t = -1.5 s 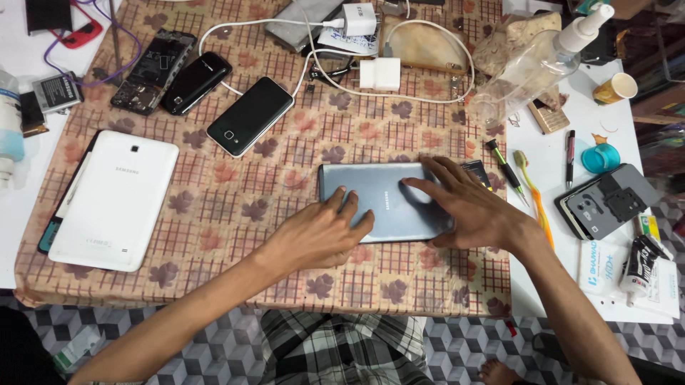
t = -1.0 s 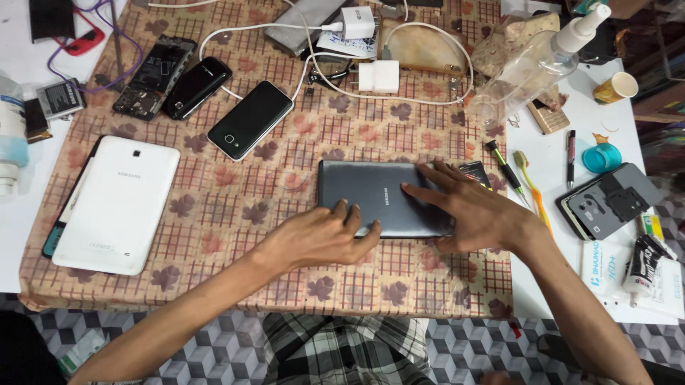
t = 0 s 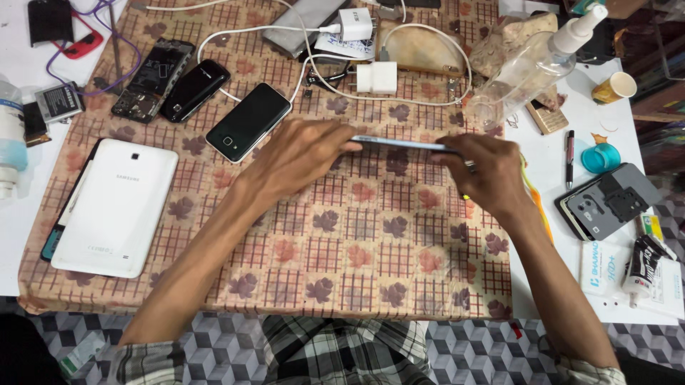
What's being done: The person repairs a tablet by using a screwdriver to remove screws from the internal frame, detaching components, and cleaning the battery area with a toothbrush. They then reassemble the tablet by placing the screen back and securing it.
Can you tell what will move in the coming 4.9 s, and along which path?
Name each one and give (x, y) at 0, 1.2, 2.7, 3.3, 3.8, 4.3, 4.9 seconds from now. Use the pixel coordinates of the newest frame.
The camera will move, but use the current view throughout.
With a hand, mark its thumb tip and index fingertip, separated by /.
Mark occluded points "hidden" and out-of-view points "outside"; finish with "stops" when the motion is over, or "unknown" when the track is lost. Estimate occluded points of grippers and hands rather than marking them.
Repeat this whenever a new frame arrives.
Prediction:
dark gray Samsung tablet: (398, 145) (400, 147) (392, 154) (423, 193) (415, 205) (410, 183) (428, 162)
left hand: (339, 135)/(359, 128) (345, 144)/(349, 136) (350, 151)/(351, 137) (365, 181)/(392, 185) (383, 202)/(389, 199) (373, 177)/(383, 175) (348, 145)/(357, 139)
right hand: (440, 154)/(443, 145) (452, 157)/(456, 147) (438, 168)/(447, 165) (435, 182)/(420, 163) (419, 179)/(406, 161) (429, 196)/(427, 177) (467, 165)/(464, 145)

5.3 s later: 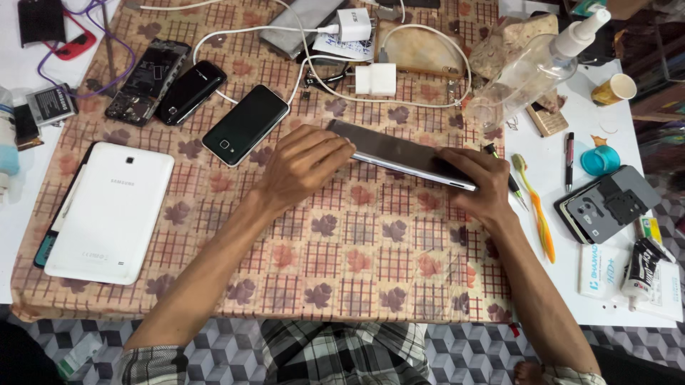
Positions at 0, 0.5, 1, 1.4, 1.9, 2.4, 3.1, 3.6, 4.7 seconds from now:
dark gray Samsung tablet: (402, 156) (423, 157) (425, 155) (432, 145) (428, 148) (428, 147) (427, 140) (427, 129) (398, 144)
left hand: (345, 151)/(349, 150) (346, 152)/(354, 148) (352, 163)/(356, 155) (344, 153)/(355, 140) (341, 156)/(346, 142) (341, 160)/(350, 141) (361, 173)/(345, 183) (365, 165)/(377, 147) (340, 155)/(357, 153)
right hand: (449, 173)/(442, 151) (457, 157)/(457, 145) (462, 153)/(464, 144) (468, 147)/(479, 140) (465, 150)/(479, 141) (466, 147)/(478, 136) (477, 135)/(474, 118) (477, 132)/(481, 119) (420, 180)/(412, 162)

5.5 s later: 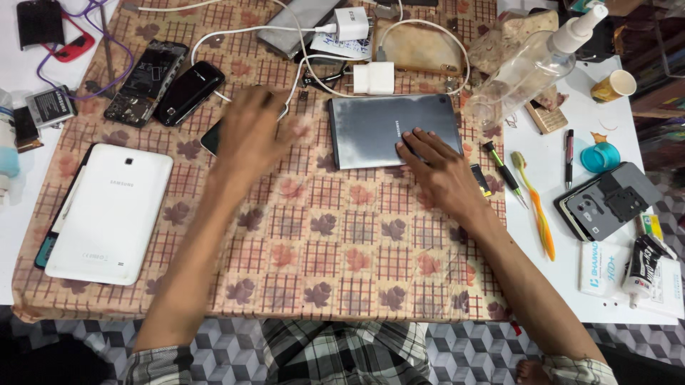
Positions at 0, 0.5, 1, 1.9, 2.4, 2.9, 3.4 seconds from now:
black smartphone with silver rim: (242, 125) (242, 125) (242, 125) (242, 125) (242, 125) (251, 120) (298, 168)
left hand: (301, 131)/(286, 91) (276, 128)/(253, 83) (209, 109)/(186, 67) (175, 188)/(119, 141) (167, 181)/(91, 136) (271, 165)/(235, 101) (293, 207)/(284, 169)
right hand: (429, 173)/(398, 145) (408, 168)/(400, 148) stops

